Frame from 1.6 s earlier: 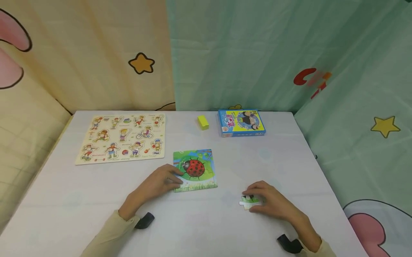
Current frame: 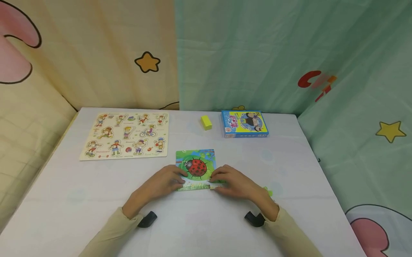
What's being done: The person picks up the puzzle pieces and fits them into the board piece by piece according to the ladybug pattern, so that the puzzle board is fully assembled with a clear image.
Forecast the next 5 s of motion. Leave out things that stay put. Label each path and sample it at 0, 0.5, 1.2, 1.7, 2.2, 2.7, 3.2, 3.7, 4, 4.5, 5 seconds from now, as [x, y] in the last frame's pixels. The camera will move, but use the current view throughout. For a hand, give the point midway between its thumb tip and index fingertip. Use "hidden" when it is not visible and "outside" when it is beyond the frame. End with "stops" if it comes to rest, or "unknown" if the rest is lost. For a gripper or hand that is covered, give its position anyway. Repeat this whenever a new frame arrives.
green and white puzzle piece with black marks: [217, 183] [196, 182] [194, 182] [195, 182] [196, 182] stops
left hand: [180, 188] [182, 187] [185, 188] [185, 187] [186, 187] [186, 187] [186, 187] [186, 187] [186, 185] stops
right hand: [211, 188] [197, 186] [193, 185] [197, 184] [199, 184] [199, 183] [200, 183] [200, 183] [201, 183] [198, 181] [203, 182]

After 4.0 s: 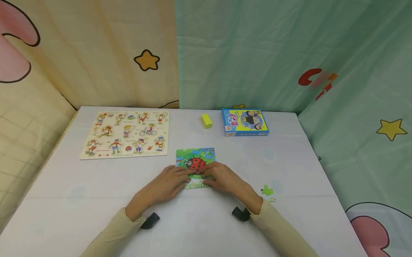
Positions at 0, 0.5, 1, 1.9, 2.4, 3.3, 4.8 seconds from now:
light green corner puzzle piece: [268, 193] [268, 193] [268, 193] [269, 192] [269, 191] [246, 181] [211, 177]
left hand: [186, 184] [189, 183] [189, 183] [191, 184] [196, 179] [198, 182] [198, 182]
right hand: [201, 182] [198, 179] [204, 181] [260, 195] [263, 195] [240, 184] [205, 179]

